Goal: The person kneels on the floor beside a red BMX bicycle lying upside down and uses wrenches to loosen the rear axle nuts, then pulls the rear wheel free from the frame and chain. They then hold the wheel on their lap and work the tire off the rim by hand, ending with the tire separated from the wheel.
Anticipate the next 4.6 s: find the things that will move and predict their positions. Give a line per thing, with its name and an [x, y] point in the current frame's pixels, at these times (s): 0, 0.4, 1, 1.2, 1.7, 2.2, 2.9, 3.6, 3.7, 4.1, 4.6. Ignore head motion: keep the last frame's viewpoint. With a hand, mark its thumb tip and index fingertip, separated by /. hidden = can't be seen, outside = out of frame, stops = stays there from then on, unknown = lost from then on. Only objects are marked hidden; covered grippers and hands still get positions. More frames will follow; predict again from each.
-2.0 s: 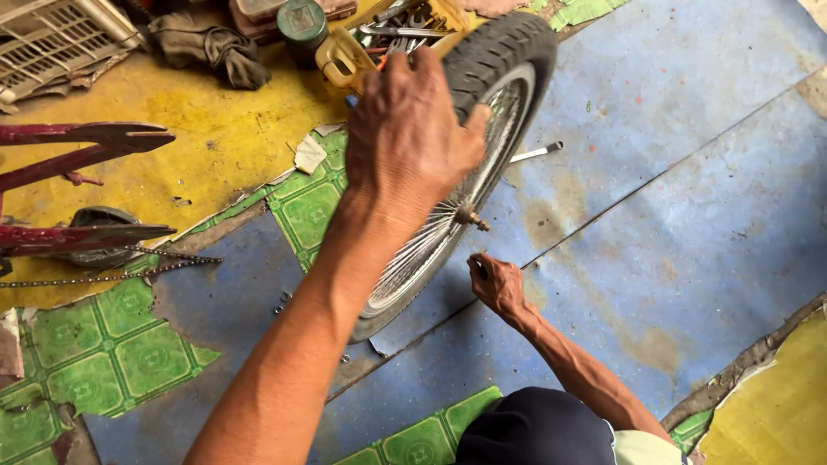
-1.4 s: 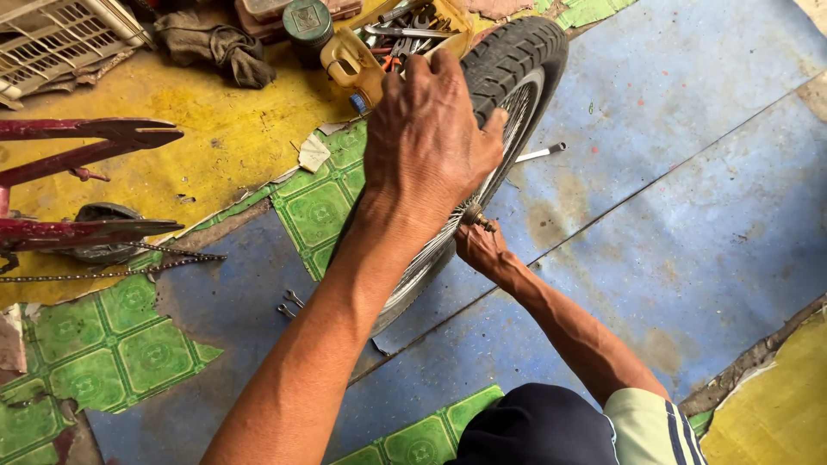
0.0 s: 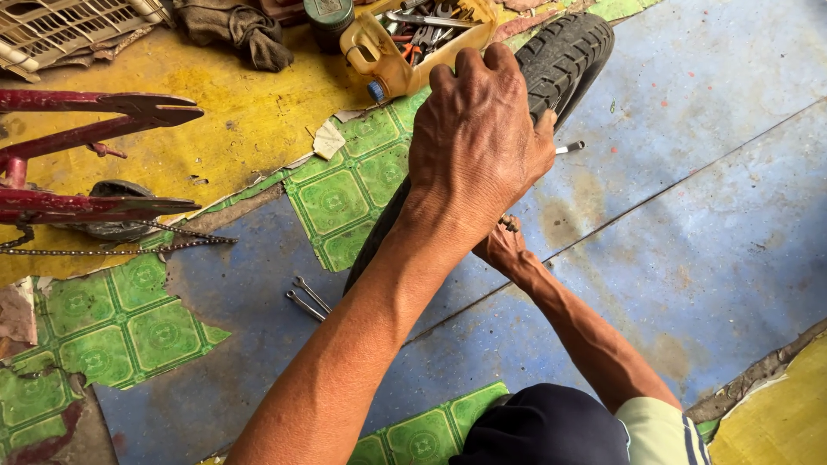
right hand: [476, 225]/[472, 216] [470, 221]/[468, 210] [468, 219]/[469, 207] [469, 220]/[471, 208] [464, 224]/[469, 212] [462, 228]/[471, 208] [460, 228]/[466, 208] [460, 227]/[469, 205] [457, 224]/[468, 204] [461, 235]/[470, 213] [460, 233]/[469, 211]

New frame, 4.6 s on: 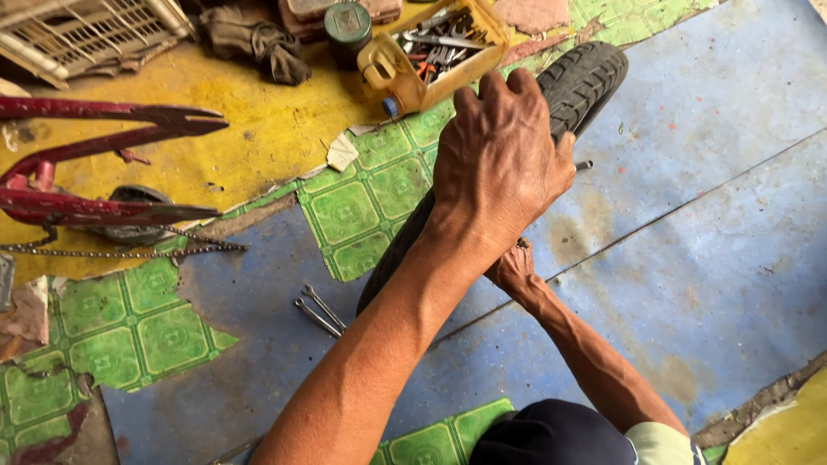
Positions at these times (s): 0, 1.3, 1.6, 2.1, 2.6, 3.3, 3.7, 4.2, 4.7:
left hand: [570, 141]/[512, 88] [565, 130]/[509, 76] [577, 126]/[520, 64] [576, 123]/[518, 65] [563, 119]/[507, 69] [564, 124]/[509, 70] [550, 119]/[495, 66] [551, 121]/[496, 58] [554, 126]/[499, 71]
right hand: [468, 248]/[478, 225] [487, 249]/[481, 246] [482, 241]/[476, 230] [490, 247]/[487, 243] [494, 253]/[486, 242] [494, 239]/[498, 242] [480, 277]/[486, 281] [396, 350]/[391, 343] [486, 238]/[487, 238]

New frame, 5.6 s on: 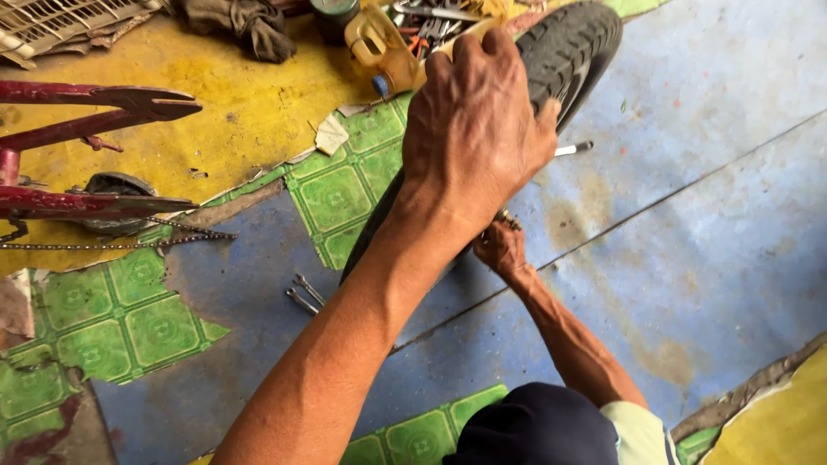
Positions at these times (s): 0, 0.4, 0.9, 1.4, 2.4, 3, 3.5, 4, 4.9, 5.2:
spoked bicycle wheel with black tire: [476, 178] [463, 183] [461, 189] [467, 192] [465, 207] [478, 232] [484, 220] [510, 210] [521, 186] [524, 218]
left hand: [552, 105]/[493, 47] [515, 96]/[455, 28] [492, 90]/[428, 41] [514, 96]/[449, 46] [492, 140]/[433, 102] [503, 189]/[452, 164] [526, 170]/[466, 123] [604, 188]/[574, 123] [462, 193]/[400, 166] [450, 192]/[394, 160]
right hand: [475, 227]/[480, 230] [477, 233]/[479, 226] [475, 235]/[471, 220] [476, 234]/[482, 236] [583, 171]/[600, 142] [603, 67]/[587, 66] [621, 45]/[600, 52] [730, 62]/[654, 69] [728, 68]/[687, 79] [736, 96]/[705, 137]

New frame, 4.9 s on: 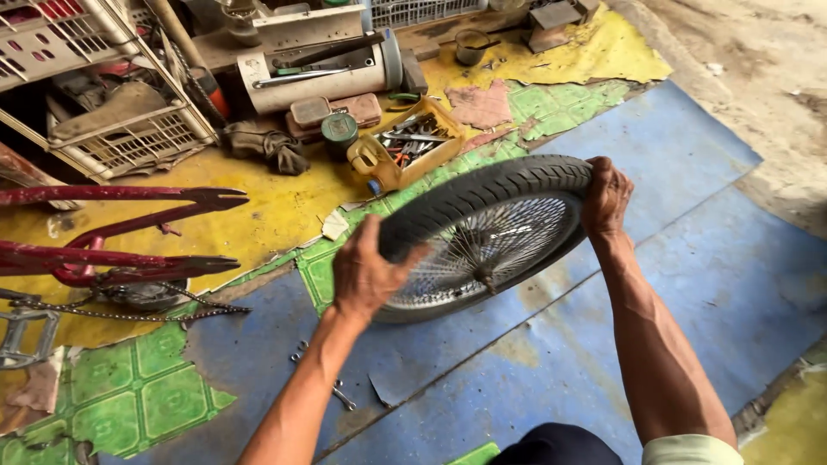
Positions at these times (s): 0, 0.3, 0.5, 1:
spoked bicycle wheel with black tire: [478, 245] [484, 271] [482, 293] [521, 305]
left hand: [431, 247]/[387, 232] [423, 247]/[383, 230] [425, 239]/[385, 231] [352, 305]/[332, 291]
right hand: [604, 161]/[586, 170] [617, 178]/[611, 208] [582, 188]/[585, 215] [623, 214]/[625, 249]

